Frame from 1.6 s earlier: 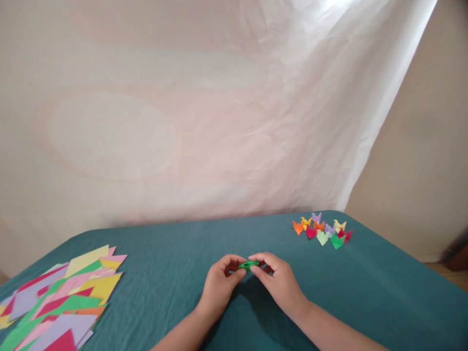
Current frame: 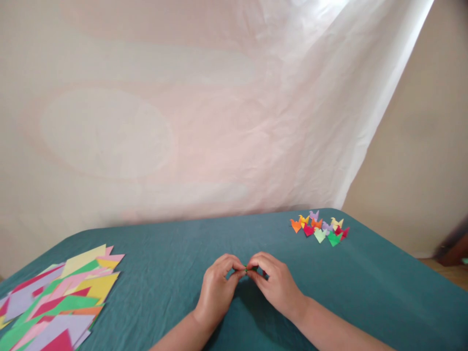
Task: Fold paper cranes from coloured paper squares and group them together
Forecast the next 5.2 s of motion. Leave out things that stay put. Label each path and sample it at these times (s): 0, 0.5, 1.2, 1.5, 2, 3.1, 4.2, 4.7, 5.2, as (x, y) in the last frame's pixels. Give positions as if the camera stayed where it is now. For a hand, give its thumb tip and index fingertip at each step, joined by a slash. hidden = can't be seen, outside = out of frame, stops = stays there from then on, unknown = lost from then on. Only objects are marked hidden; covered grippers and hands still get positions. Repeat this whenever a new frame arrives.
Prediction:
partly folded green paper crane: (246, 270) (246, 269) (245, 271) (246, 268) (245, 267) (245, 267) (247, 270) (253, 278) (246, 264)
left hand: (242, 272)/(246, 275) (241, 270)/(245, 272) (240, 269)/(244, 274) (241, 269)/(244, 271) (240, 267)/(244, 270) (244, 267)/(243, 269) (250, 277)/(249, 277) (251, 280)/(251, 287) (248, 270)/(245, 278)

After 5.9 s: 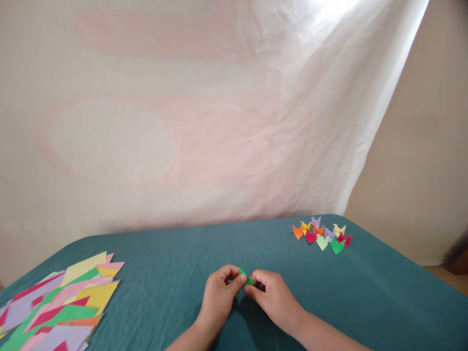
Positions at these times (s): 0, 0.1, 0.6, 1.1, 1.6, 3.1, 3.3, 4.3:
left hand: (247, 276)/(243, 283) (246, 273)/(241, 282) (246, 275)/(242, 283) (242, 266)/(241, 272) (246, 278)/(247, 287) (247, 273)/(243, 270) (245, 275)/(240, 268) (247, 278)/(251, 283)
right hand: (247, 287)/(256, 296) (247, 287)/(254, 295) (250, 282)/(253, 288) (255, 278)/(255, 281) (252, 278)/(251, 273) (250, 275)/(245, 276) (251, 275)/(248, 279) (251, 277)/(253, 277)

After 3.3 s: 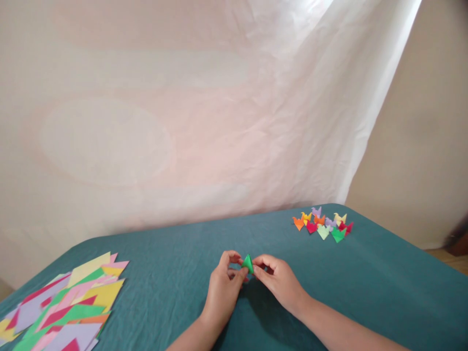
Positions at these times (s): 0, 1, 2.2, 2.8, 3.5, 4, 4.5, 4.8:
partly folded green paper crane: (248, 264) (249, 267) (249, 265) (249, 277) (255, 287) (247, 269) stops
left hand: (246, 268)/(242, 262) (249, 271)/(253, 275) (247, 265)/(246, 272) (245, 273)/(247, 273) (251, 281)/(249, 268) (245, 264)/(248, 262) (244, 264)/(249, 264) (243, 261)/(247, 268)
right hand: (253, 268)/(250, 272) (253, 270)/(255, 270) (256, 259)/(262, 271) (250, 275)/(250, 276) (250, 270)/(254, 282) (255, 265)/(249, 262) stops

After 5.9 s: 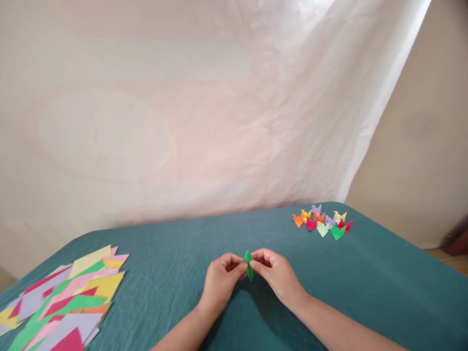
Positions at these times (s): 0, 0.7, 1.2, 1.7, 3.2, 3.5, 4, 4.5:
left hand: (248, 265)/(246, 268) (249, 265)/(246, 270) (255, 267)/(256, 265) (247, 267)/(244, 258) (246, 262)/(249, 265) (245, 263)/(246, 265) (249, 263)/(249, 270) (251, 268)/(251, 273)
right hand: (251, 263)/(251, 262) (252, 263)/(256, 272) (257, 267)/(258, 269) (252, 265)/(254, 271) (252, 260)/(250, 261) (252, 262)/(254, 265) (251, 261)/(251, 259) (252, 261)/(253, 268)

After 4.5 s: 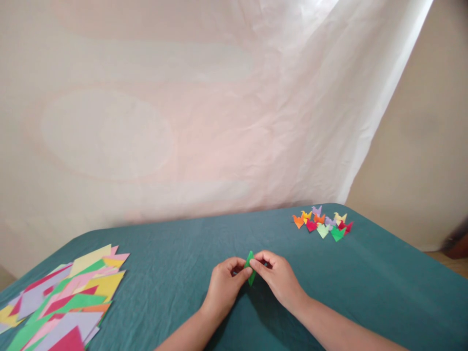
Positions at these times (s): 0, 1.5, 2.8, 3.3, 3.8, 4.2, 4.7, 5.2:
partly folded green paper crane: (250, 267) (242, 265) (249, 262) (248, 261) (246, 257) (247, 260) (251, 257) (249, 262)
left hand: (251, 269)/(251, 274) (249, 269)/(246, 275) (248, 265)/(250, 267) (246, 261)/(245, 264) (246, 262)/(245, 262) (246, 265)/(248, 264) stops

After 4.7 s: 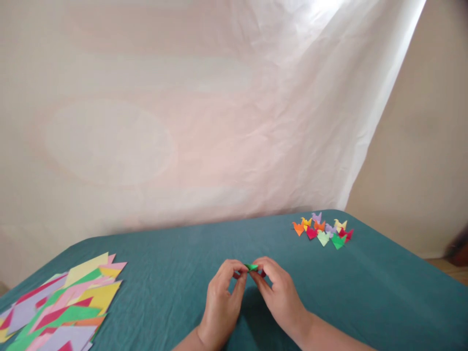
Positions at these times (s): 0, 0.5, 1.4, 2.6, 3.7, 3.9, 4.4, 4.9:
partly folded green paper crane: (251, 267) (249, 272) (249, 273) (248, 275) (246, 275) (246, 275) (247, 278) (247, 279)
left hand: (245, 277)/(249, 275) (246, 275)/(248, 276) (249, 277)/(245, 279) (247, 276)/(248, 270) (247, 277)/(247, 272) (246, 277)/(247, 272) (247, 279)/(249, 273) (250, 285)/(246, 280)
right hand: (256, 273)/(252, 275) (255, 277)/(254, 281) (256, 279)/(254, 286) (257, 279)/(254, 285) (257, 279)/(253, 286) (257, 278)/(254, 285) (257, 281)/(255, 287) (249, 287)/(257, 290)

